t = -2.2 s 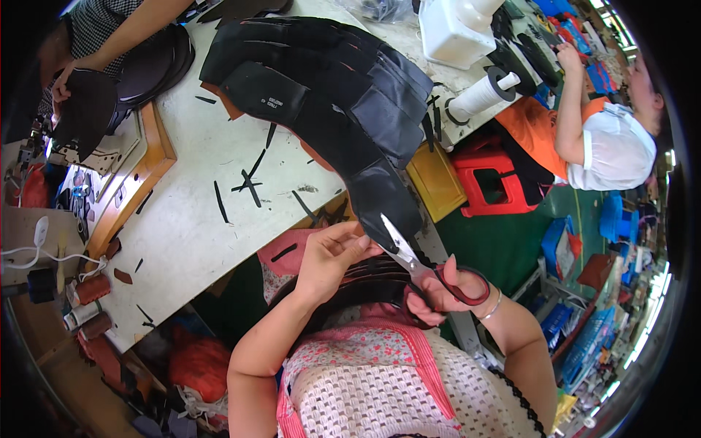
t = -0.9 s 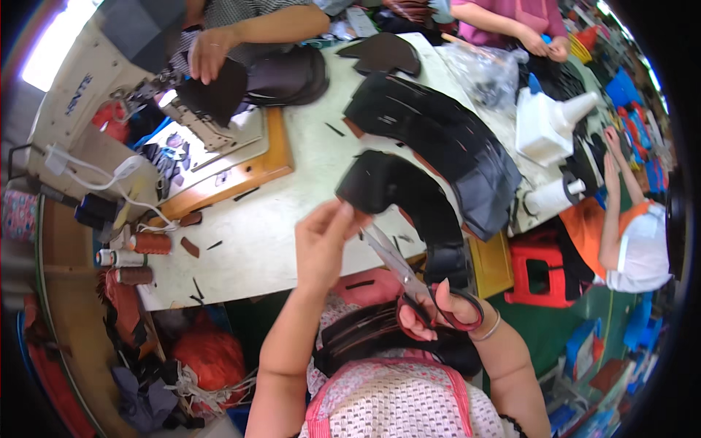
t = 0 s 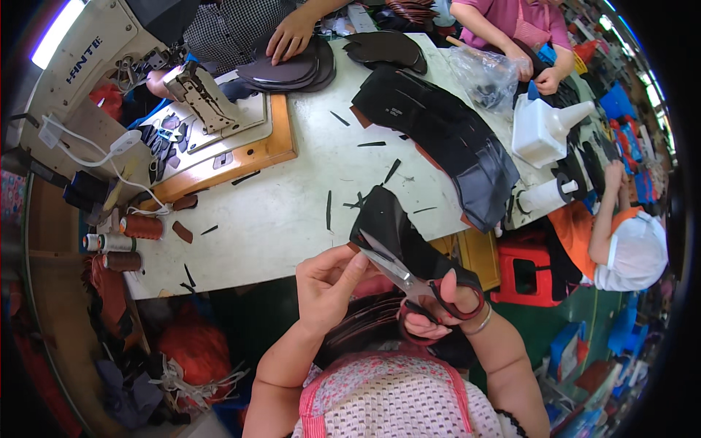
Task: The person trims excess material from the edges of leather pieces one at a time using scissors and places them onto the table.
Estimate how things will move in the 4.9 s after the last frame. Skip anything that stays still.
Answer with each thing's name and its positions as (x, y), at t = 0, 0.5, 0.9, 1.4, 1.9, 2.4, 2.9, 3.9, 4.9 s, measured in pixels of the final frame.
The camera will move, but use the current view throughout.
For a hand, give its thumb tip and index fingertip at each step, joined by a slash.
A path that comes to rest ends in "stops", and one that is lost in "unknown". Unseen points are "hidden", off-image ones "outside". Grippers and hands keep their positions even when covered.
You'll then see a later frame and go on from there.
red-handled scissors: (414, 287) (511, 251) (433, 308) (516, 212) (534, 219) (470, 278) (464, 303) (455, 295) (509, 217)
curved black leather piece: (414, 250) (421, 297) (391, 335) stops
curved black leather piece: (440, 137) (440, 137) (440, 137) (441, 150) (430, 158) (391, 177) (400, 184) stops
bunch of thin black leather scraps: (357, 204) (357, 204) (357, 204) (357, 204) (361, 175) (345, 198) stops
left hand: (359, 258)/(371, 251) (347, 325)/(360, 331) (312, 367)/(310, 368) (357, 259)/(332, 210) (369, 181)/(364, 167) (413, 264)/(417, 262) (422, 264)/(426, 262) (421, 274)/(428, 274) (308, 194)/(299, 191)
right hand: (451, 267)/(429, 324) (481, 287)/(491, 277) (432, 323)/(444, 311) (481, 215)/(491, 222) (499, 210)/(509, 222) (456, 296)/(454, 297) (495, 296)/(455, 338) (484, 283)/(464, 329) (468, 239)/(484, 231)

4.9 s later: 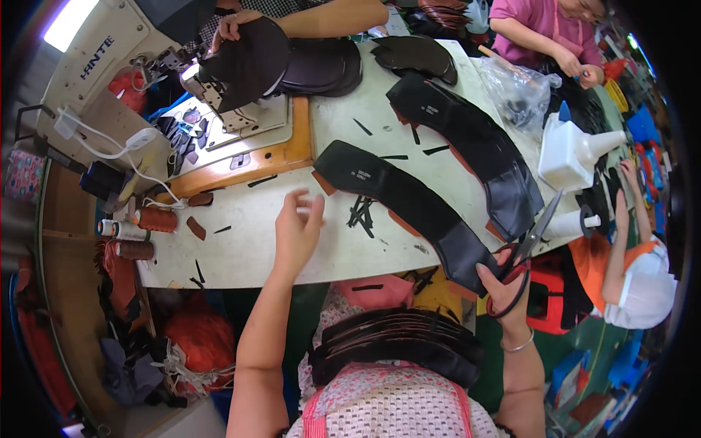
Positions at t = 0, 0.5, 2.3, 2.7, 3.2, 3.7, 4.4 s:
red-handled scissors: (526, 250) (492, 248) (489, 271) (436, 345) (525, 248) (473, 332) (476, 322)
curved black leather piece: (416, 205) (424, 201) (395, 283) (386, 353) (401, 353) stops
curved black leather piece: (474, 148) (474, 148) (474, 148) (474, 148) (467, 166) (441, 190) (441, 198)
left hand: (324, 204)/(315, 200) (332, 186)/(339, 180) (303, 319)/(312, 282) (320, 376)/(315, 363) (445, 271)/(448, 268) (445, 277)/(451, 269) (446, 289)/(453, 282)
right hand: (481, 268)/(499, 260) (469, 255)/(489, 247) (463, 303)/(486, 274) (438, 357)/(451, 341) (490, 247)/(499, 251) (495, 350)/(460, 355) (506, 317)/(478, 357)

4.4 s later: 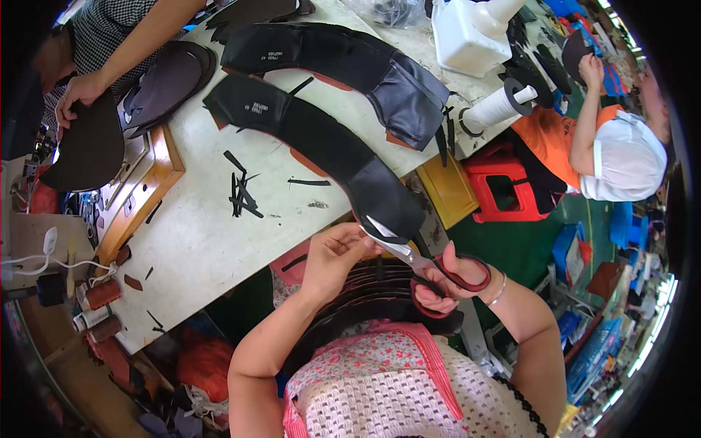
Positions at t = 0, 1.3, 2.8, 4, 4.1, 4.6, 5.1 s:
red-handled scissors: (418, 264) (324, 213) (393, 174) (429, 204) (426, 230) (430, 261) (422, 252)
curved black leather piece: (320, 139) (326, 164) (321, 256) (367, 314) stops
curved black leather piece: (342, 60) (342, 60) (342, 60) (327, 115) (331, 114) (334, 121) (335, 124)
left hand: (367, 239)/(373, 227) (234, 223)/(230, 204) (260, 332)/(238, 321) (357, 218)/(362, 205) (355, 220)/(360, 208) (370, 221)/(375, 206) (380, 231)/(385, 221)
right hand: (452, 246)/(439, 300) (331, 236)/(349, 197) (389, 203)/(401, 167) (395, 226)/(407, 226) (417, 254)/(419, 255) (460, 250)/(425, 302) (447, 240)/(434, 291)

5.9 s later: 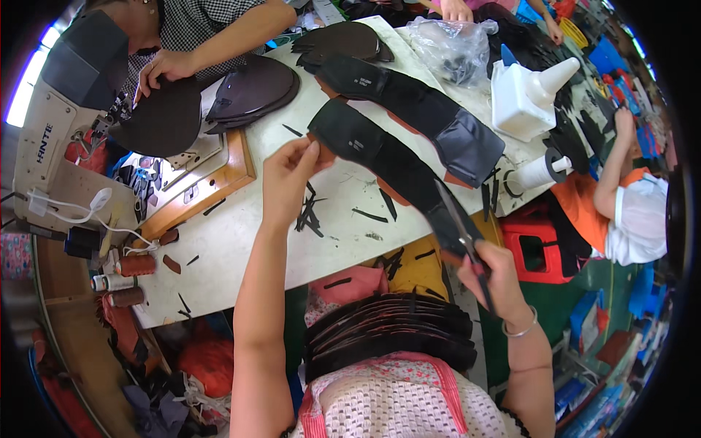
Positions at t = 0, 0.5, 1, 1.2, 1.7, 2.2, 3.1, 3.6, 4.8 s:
red-handled scissors: (469, 245) (383, 242) (374, 237) (430, 182) (417, 341) (503, 174) (486, 264) (480, 264) (512, 168)
curved black leather piece: (402, 170) (383, 205) (396, 207) (374, 212) (378, 349) (390, 344) stops
curved black leather piece: (416, 106) (416, 106) (416, 106) (416, 106) (416, 106) (419, 107) (394, 163) (396, 161) (398, 168)
left hand: (315, 145)/(322, 140) (310, 231)/(317, 220) (314, 245)/(317, 236) (285, 266)/(279, 252) (305, 382)/(306, 372) (342, 312)/(341, 305) (437, 246)/(442, 238) (441, 251)/(447, 247) (300, 179)/(303, 170)
right hand: (454, 275)/(473, 262) (380, 274)/(409, 242) (373, 255)/(403, 237) (423, 208)/(445, 177) (423, 356)/(432, 338) (473, 172)/(484, 184) (481, 281)/(511, 262) (477, 278)/(505, 264) (502, 184)/(516, 181)

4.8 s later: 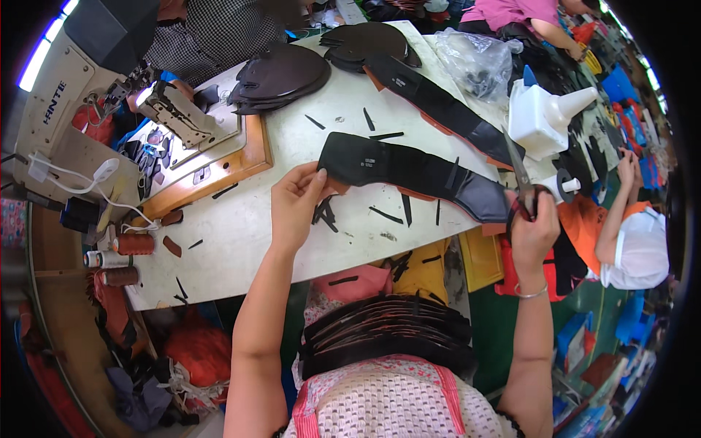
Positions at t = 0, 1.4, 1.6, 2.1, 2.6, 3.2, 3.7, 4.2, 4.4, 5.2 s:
red-handled scissors: (525, 184) (388, 225) (426, 207) (467, 245) (468, 271) (479, 199) (482, 269) (490, 262) (490, 266) (475, 211)
curved black leather piece: (416, 172) (411, 185) (419, 186) (373, 275) (383, 347) (392, 345) stops
curved black leather piece: (444, 107) (444, 107) (444, 107) (444, 107) (444, 107) (380, 146) (402, 163) (409, 171) (411, 168) (410, 174)
left hand: (322, 172)/(324, 164) (336, 223)/(331, 209) (338, 231)/(333, 216) (277, 343)/(266, 317) (303, 383)/(298, 360) (413, 241)/(418, 236) (434, 243)/(438, 235) (445, 246)/(446, 239) (444, 248)/(447, 240) (454, 268)/(454, 262)
right hand: (514, 198)/(527, 196) (386, 244)/(414, 227) (417, 224)/(439, 216) (458, 273)/(472, 253) (463, 287)/(480, 283) (449, 208)/(461, 212) (473, 288)/(502, 266) (486, 279)/(512, 261) (487, 281)/(511, 269) (449, 247)/(477, 228)

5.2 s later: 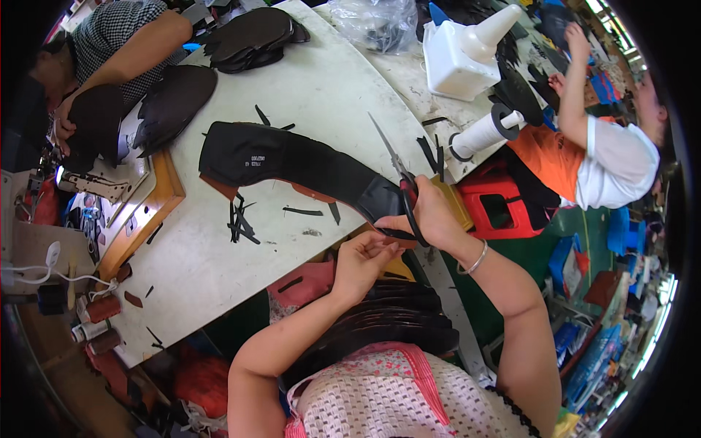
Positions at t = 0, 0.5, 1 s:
red-handled scissors: (403, 177) (408, 157) (334, 222)
curved black leather piece: (310, 163) (299, 182) (296, 166)
left hand: (395, 245)/(393, 240) (229, 227)/(211, 223) (247, 238)/(243, 226)
right hand: (382, 225)/(411, 195) (404, 182)/(414, 165) (333, 243)/(346, 214)

